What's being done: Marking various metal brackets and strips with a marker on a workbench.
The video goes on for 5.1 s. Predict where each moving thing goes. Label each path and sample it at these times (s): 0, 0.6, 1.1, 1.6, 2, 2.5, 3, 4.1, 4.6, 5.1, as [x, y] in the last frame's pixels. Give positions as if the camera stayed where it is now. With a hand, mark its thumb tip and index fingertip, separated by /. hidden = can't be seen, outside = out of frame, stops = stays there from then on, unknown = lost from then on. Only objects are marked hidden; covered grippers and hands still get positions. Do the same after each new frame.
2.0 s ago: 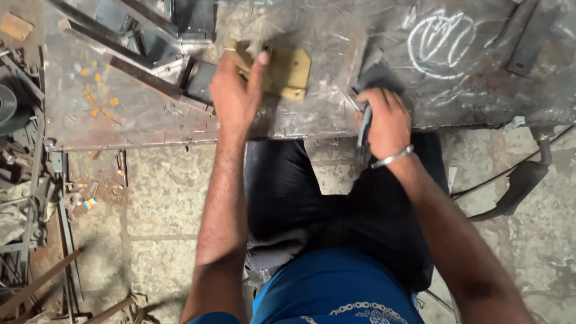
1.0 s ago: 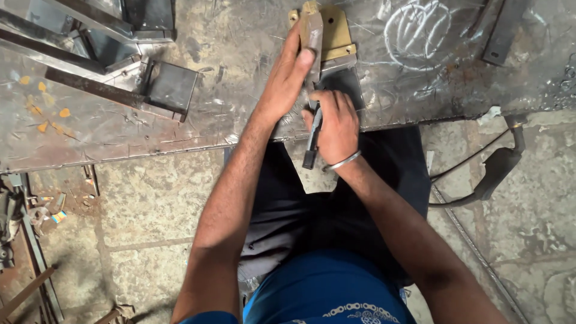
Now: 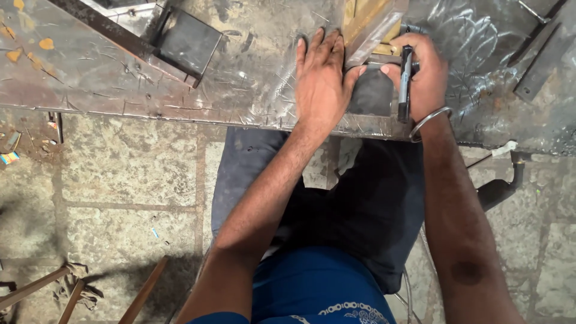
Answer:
yellow metal bracket with upright bar: [367, 27] [385, 32] [378, 30] [375, 14] [377, 14] [372, 24] [389, 21] stops
black and grey marker pen: [405, 84] [408, 87] [400, 86] [394, 88] [394, 88] [387, 89] [384, 84] stops
left hand: [362, 69]/[337, 36] [366, 68]/[347, 42] [367, 68]/[345, 43] [365, 70]/[345, 46] [366, 72]/[343, 48] [366, 71]/[342, 45] [366, 72]/[346, 49] [366, 71]/[345, 54] [360, 79]/[341, 56] [359, 83]/[341, 57]
right hand: [381, 67]/[399, 46] [387, 68]/[406, 45] [377, 71]/[399, 46] [366, 63]/[389, 34] [371, 64]/[391, 34] [370, 67]/[386, 34] [363, 67]/[382, 42] stops

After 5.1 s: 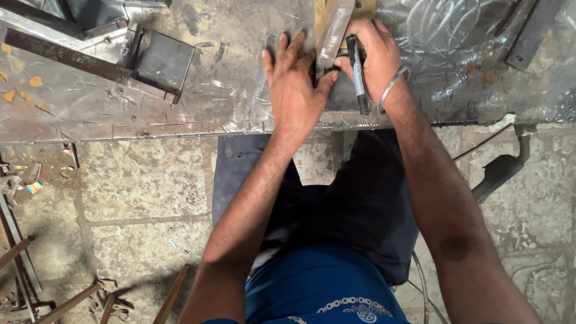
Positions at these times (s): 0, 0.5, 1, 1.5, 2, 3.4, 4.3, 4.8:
yellow metal bracket with upright bar: [351, 13] [352, 19] [355, 34] [353, 39] [351, 40] [348, 40] [356, 21] outside
black and grey marker pen: [357, 76] [359, 76] [454, 40] [435, 37] [431, 39] [424, 39] [431, 40] [433, 42]
left hand: [333, 77]/[312, 52] [332, 74]/[329, 22] [332, 72]/[327, 19] [331, 74]/[327, 21] [329, 76]/[327, 25] [328, 77]/[325, 25] [328, 13]/[348, 1] outside
right hand: [337, 62]/[350, 35] [338, 60]/[350, 35] [406, 30]/[403, 24] [395, 48]/[393, 47] [389, 52]/[388, 48] [382, 54]/[384, 51] [406, 17]/[405, 2] [403, 21]/[403, 8]

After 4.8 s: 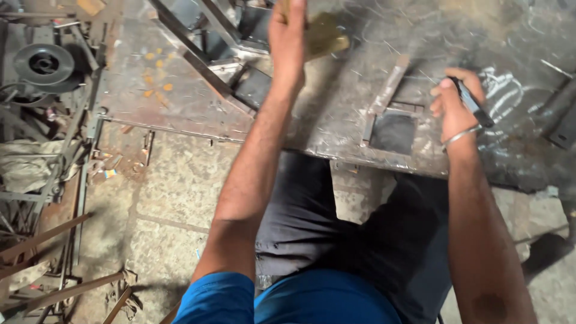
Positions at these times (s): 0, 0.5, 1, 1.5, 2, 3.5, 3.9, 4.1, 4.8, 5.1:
yellow metal bracket with upright bar: [320, 34] [275, 31] [324, 34] [415, 50] [415, 50] [415, 50] [415, 50] [415, 50] [402, 56] [400, 56]
grey steel bracket with upright bar: [392, 130] [392, 130] [392, 130] [392, 130] [341, 78] outside stops
blue-grey steel bracket with upright bar: hidden hidden hidden hidden hidden outside [572, 52] [501, 102] [383, 90] [395, 107]
black and grey marker pen: [471, 102] [463, 111] [460, 109] [465, 104] [466, 96] outside [566, 23] [568, 64] [384, 99] [440, 113]
left hand: outside/[304, 16] outside outside [403, 35]/[389, 35] [329, 39]/[314, 26] [395, 110]/[380, 67] [387, 87]/[370, 53] [396, 40]/[381, 15] [396, 36]/[406, 38] [376, 34]/[390, 43]
right hand: [446, 82]/[447, 73] [438, 91]/[439, 82] [438, 89]/[440, 79] [452, 79]/[456, 66] [449, 71]/[450, 62] outside unknown

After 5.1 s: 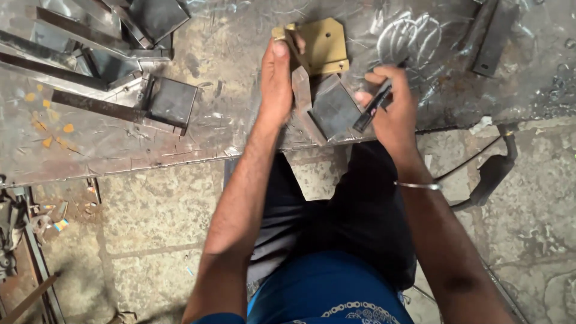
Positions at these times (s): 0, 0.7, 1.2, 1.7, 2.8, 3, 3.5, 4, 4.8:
yellow metal bracket with upright bar: [321, 47] [320, 64] [328, 43] [329, 43] [330, 45] [322, 46] [324, 43] [323, 47] [331, 65]
blue-grey steel bracket with upright bar: [331, 108] [331, 123] [330, 100] [335, 108] stops
black and grey marker pen: [375, 103] [337, 100] [364, 83] [330, 92] [333, 92] [329, 92] [326, 91] [329, 89] [404, 63]
left hand: [284, 46]/[304, 46] [320, 81]/[306, 50] [329, 54]/[306, 28] [309, 88]/[295, 68] [320, 88]/[294, 73] [318, 88]/[295, 75] [316, 90]/[291, 67] [310, 97]/[308, 56] [308, 99]/[305, 61]
right hand: [356, 96]/[375, 70] [322, 102]/[338, 75] [356, 76]/[368, 55] [324, 86]/[330, 64] [329, 83]/[335, 65] [323, 83]/[330, 63] [322, 83]/[326, 67] [321, 85]/[328, 67] [369, 67]/[367, 67]

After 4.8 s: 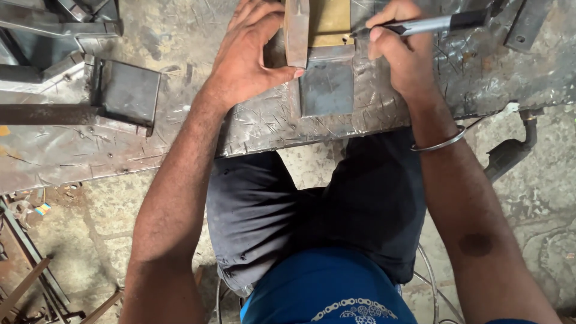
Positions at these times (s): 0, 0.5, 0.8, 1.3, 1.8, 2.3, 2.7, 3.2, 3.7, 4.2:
yellow metal bracket with upright bar: [326, 22] [324, 23] [323, 24] [323, 23] [323, 24] [324, 24] [324, 25] [324, 24] [323, 19] [319, 9]
black and grey marker pen: [421, 26] [414, 30] [408, 31] [408, 32] [408, 32] [409, 32] [410, 31] [406, 29] [413, 26] [381, 39]
left hand: [298, 74]/[293, 23] [296, 73]/[292, 20] [295, 73]/[292, 19] [295, 74]/[290, 20] [295, 74]/[290, 21] [295, 74]/[290, 21] [294, 75]/[288, 20] [295, 74]/[288, 20] [295, 70]/[291, 17] [314, 50]/[277, 2]
right hand: [376, 31]/[373, 31] [367, 40]/[370, 38] [363, 40]/[368, 40] [362, 41]/[366, 38] [361, 45]/[366, 43] [360, 48]/[366, 47] [361, 49]/[365, 48] [364, 38]/[368, 37] [375, 9]/[373, 3] [349, 27]/outside

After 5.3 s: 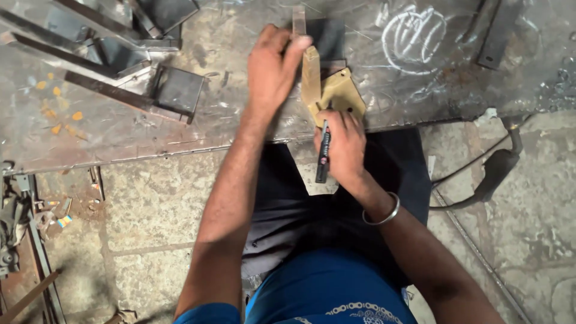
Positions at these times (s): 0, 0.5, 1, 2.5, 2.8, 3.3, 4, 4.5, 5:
blue-grey steel bracket with upright bar: [322, 41] [334, 40] [320, 40] [336, 37] [330, 31] [315, 32] [316, 33] [322, 32] [328, 27]
black and grey marker pen: [324, 151] [311, 135] [352, 84] [366, 76] [336, 81] [340, 85] [341, 86] [334, 83] [333, 82]
left hand: [303, 40]/[288, 38] [301, 53]/[310, 35] [309, 84]/[295, 64] [322, 78]/[303, 59] [321, 77]/[300, 57] [322, 75]/[298, 57] [323, 77]/[302, 63] stops
right hand: [317, 130]/[323, 115] [307, 115]/[313, 97] [332, 79]/[343, 51] [350, 68]/[357, 41] [327, 68]/[330, 48] [330, 68]/[332, 46] [331, 70]/[332, 47] [322, 70]/[328, 49] [321, 70]/[327, 46]

